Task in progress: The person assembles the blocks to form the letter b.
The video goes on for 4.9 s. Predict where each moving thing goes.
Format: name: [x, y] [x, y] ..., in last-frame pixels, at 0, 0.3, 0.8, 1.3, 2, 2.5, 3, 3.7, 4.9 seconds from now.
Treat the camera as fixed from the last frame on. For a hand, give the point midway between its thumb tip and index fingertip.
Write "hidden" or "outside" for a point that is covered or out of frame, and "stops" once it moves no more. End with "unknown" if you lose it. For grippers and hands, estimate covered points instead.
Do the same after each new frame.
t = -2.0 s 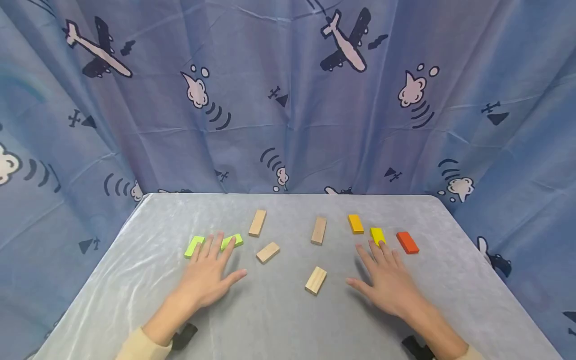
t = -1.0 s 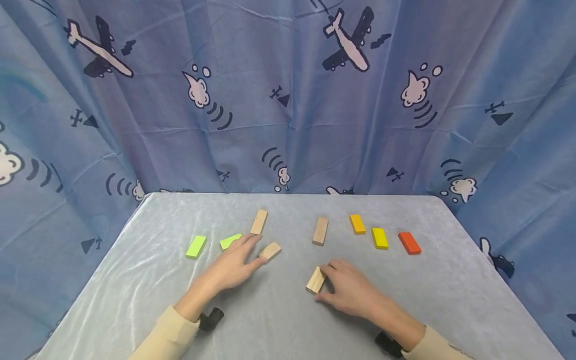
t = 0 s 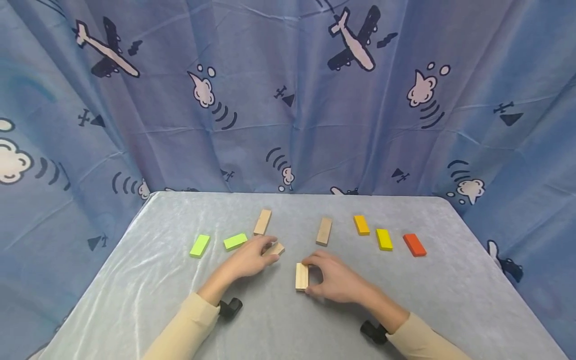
pale striped wooden block: [302, 277] [298, 281] [297, 289] stops
short plain wooden block: [273, 251] [274, 251] [274, 253] [274, 253] [279, 254] [288, 259] [294, 262] [298, 265] [297, 266]
left hand: [287, 246] [287, 247] [284, 252] [286, 252] [289, 253] [299, 256] [304, 261] stops
right hand: [313, 277] [309, 282] [308, 292] [307, 293] [312, 289] [320, 281] [331, 263] [341, 239] [335, 230]

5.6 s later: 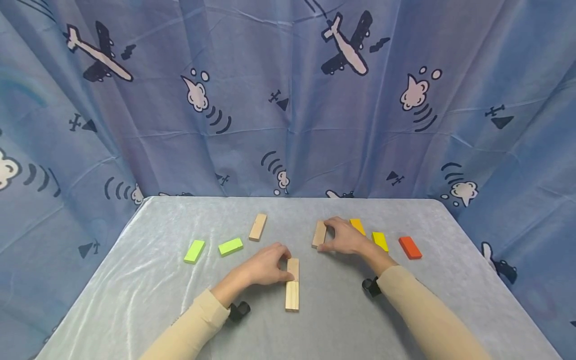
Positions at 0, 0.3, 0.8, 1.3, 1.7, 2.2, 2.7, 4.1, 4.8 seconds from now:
long darker wooden block: [320, 235] [319, 235] [318, 234] [318, 235] [318, 234] [312, 234] [303, 235] [293, 244] [294, 244]
left hand: [301, 268] [302, 267] [301, 265] [293, 252] [284, 243] [276, 235] [274, 231] [271, 229] [270, 226]
right hand: [330, 234] [331, 233] [329, 234] [329, 235] [329, 234] [323, 233] [313, 235] [303, 242] [304, 243]

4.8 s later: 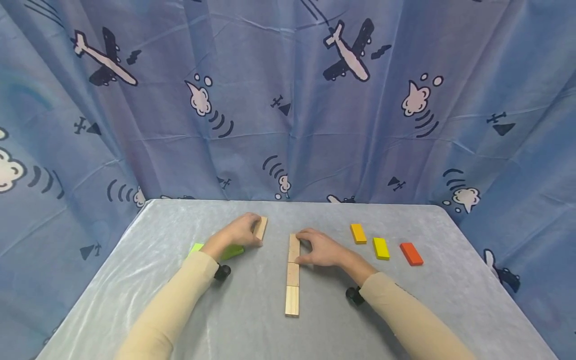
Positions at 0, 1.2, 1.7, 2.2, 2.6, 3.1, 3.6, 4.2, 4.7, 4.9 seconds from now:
long light wooden block: [260, 229] [262, 228] [268, 228] [273, 220] [279, 214] [287, 214] [294, 220] stops
left hand: [271, 230] [274, 228] [279, 229] [285, 220] [291, 214] [299, 213] [306, 220] stops
right hand: [304, 247] [304, 247] [304, 254] [305, 262] stops

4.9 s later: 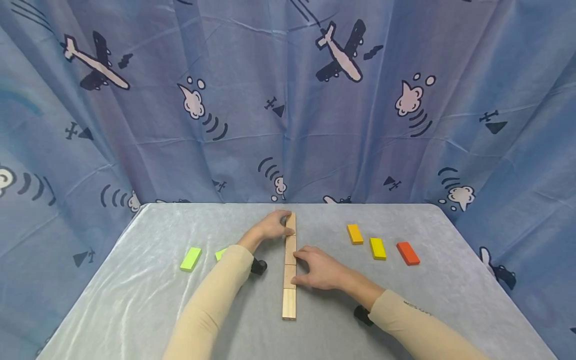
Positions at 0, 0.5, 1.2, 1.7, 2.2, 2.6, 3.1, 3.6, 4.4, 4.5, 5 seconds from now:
lime green block: [222, 254] [222, 254] [222, 254] [222, 254] [230, 255] [230, 257] [231, 255] [232, 252] [245, 252] [247, 251] [257, 250]
left hand: [302, 221] [292, 216] [270, 232] [251, 240] [243, 250] [241, 256] [244, 253] [238, 255] [250, 251] [252, 250] [263, 248]

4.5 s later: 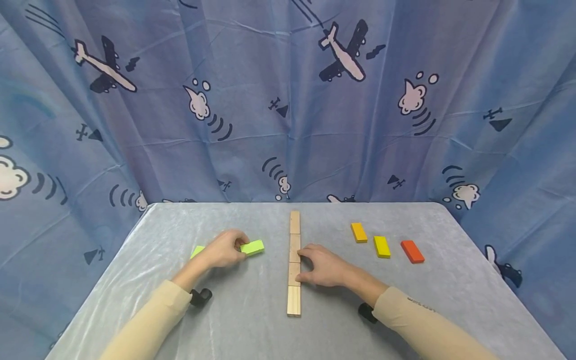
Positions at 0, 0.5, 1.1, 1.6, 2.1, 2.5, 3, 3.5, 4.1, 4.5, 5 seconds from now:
lime green block: [252, 247] [262, 245] [270, 244] [283, 246] [295, 248] [298, 247] [306, 246] [313, 246] [313, 251] stops
left hand: [256, 249] [267, 247] [275, 246] [286, 247] [298, 249] [303, 249] [310, 247] [317, 247] stops
right hand: [306, 264] [306, 266] [311, 268] [335, 264] [366, 251] [385, 241] [387, 245] stops

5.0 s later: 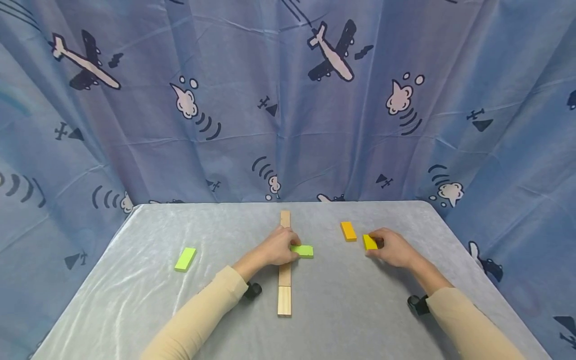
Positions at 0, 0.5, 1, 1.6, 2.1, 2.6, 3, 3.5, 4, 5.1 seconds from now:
lime green block: [185, 259] [185, 259] [185, 259] [185, 259] [185, 259] [185, 259] [187, 259] [191, 257] [205, 255] [252, 246]
left hand: [308, 250] [307, 248] [297, 246] [267, 242] [233, 241] [205, 245] [198, 256] [200, 259] [214, 257] [261, 247]

